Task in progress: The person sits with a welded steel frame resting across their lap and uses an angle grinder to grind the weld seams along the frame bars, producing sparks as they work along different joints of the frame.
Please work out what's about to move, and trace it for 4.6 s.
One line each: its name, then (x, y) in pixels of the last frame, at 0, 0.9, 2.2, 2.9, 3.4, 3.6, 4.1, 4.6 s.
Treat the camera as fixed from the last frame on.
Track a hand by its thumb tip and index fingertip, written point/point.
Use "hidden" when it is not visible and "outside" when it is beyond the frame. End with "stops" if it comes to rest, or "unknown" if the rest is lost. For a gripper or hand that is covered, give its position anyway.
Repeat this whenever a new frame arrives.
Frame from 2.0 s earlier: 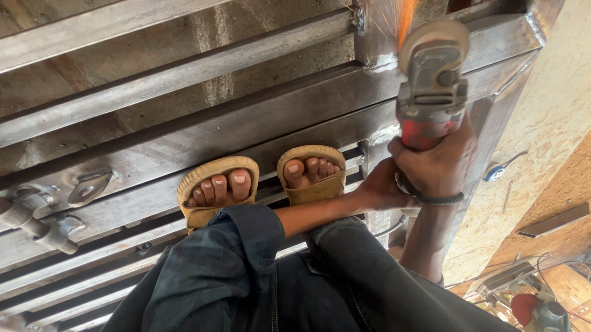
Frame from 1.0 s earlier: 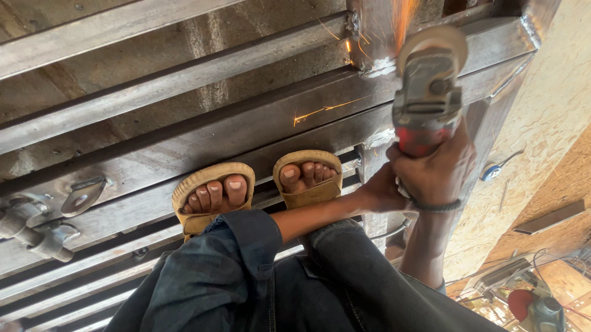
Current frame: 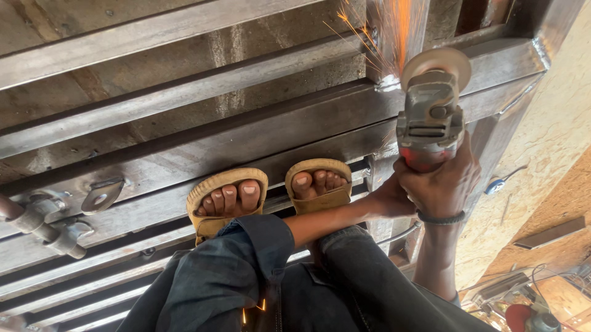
red and grey angle grinder: (429, 135) (436, 133) (430, 136) (441, 123) (431, 120) (441, 113) (441, 117) (432, 123)
left hand: (434, 207)/(435, 171) (435, 211)/(431, 162) (430, 213)/(426, 165) (425, 214)/(420, 163) (422, 212)/(414, 161) (423, 209)/(416, 155) (424, 210)/(416, 159) (423, 210)/(415, 164)
right hand: (399, 158)/(447, 117) (401, 156)/(444, 117) (399, 157)/(440, 122) (402, 149)/(436, 127) (397, 147)/(433, 121) (403, 142)/(439, 116) (400, 145)/(440, 117) (398, 150)/(436, 118)

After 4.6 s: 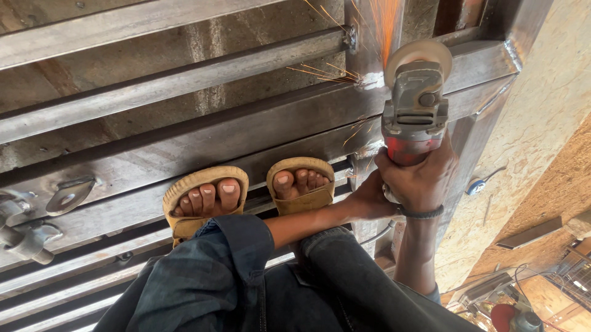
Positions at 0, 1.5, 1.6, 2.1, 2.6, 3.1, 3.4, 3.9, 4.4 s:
left hand: (408, 212)/(400, 166) (415, 219)/(409, 167) (415, 219)/(409, 167) (414, 221)/(411, 170) stops

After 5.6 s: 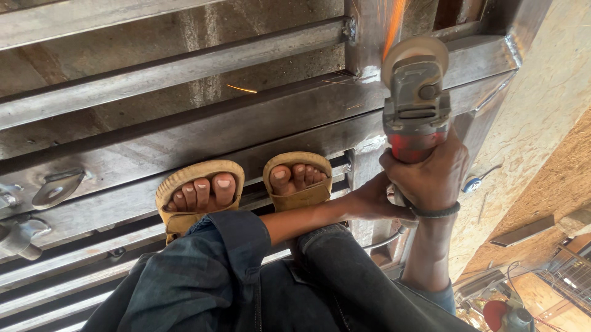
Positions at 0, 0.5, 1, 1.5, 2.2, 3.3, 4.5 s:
red and grey angle grinder: (416, 119) (437, 109) (411, 122) (408, 122) (404, 118) (407, 122) (402, 119)
left hand: (412, 219)/(413, 168) (414, 212)/(417, 166) (409, 216)/(407, 168) (406, 216)/(405, 167) (403, 212)/(398, 166) (413, 224)/(415, 173) (415, 220)/(417, 168)
right hand: (385, 151)/(417, 121) (397, 142)/(426, 120) (381, 153)/(412, 122) (376, 150)/(410, 116) (370, 148)/(403, 113) (380, 157)/(406, 124) (378, 153)/(406, 116)

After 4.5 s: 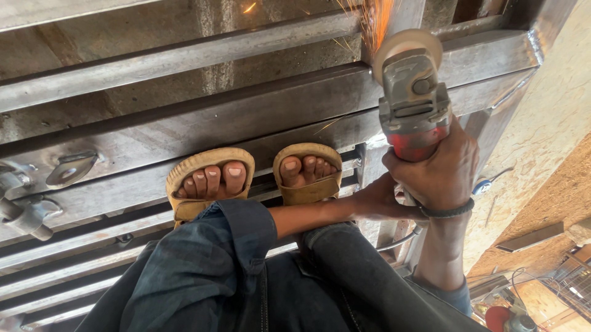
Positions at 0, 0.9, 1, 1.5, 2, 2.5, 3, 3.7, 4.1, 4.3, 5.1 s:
red and grey angle grinder: (415, 115) (423, 111) (420, 114) (449, 109) (426, 114) (424, 115) (427, 114) (430, 113) (421, 119) (427, 114) (423, 118)
right hand: (389, 149)/(419, 112) (390, 146)/(422, 109) (391, 148)/(422, 111) (404, 140)/(434, 119) (393, 147)/(424, 120) (392, 149)/(426, 118) (394, 150)/(425, 115) (395, 149)/(427, 116) (393, 151)/(426, 111) (393, 152)/(424, 115) (394, 153)/(423, 119)

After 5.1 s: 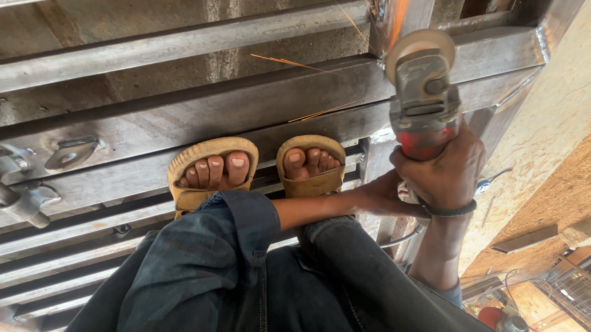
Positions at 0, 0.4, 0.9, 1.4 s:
red and grey angle grinder: (426, 114) (435, 109) (424, 115) (454, 106)
right hand: (396, 148)/(427, 115) (399, 146)/(429, 120) (397, 148)/(425, 120) (411, 138)/(443, 117)

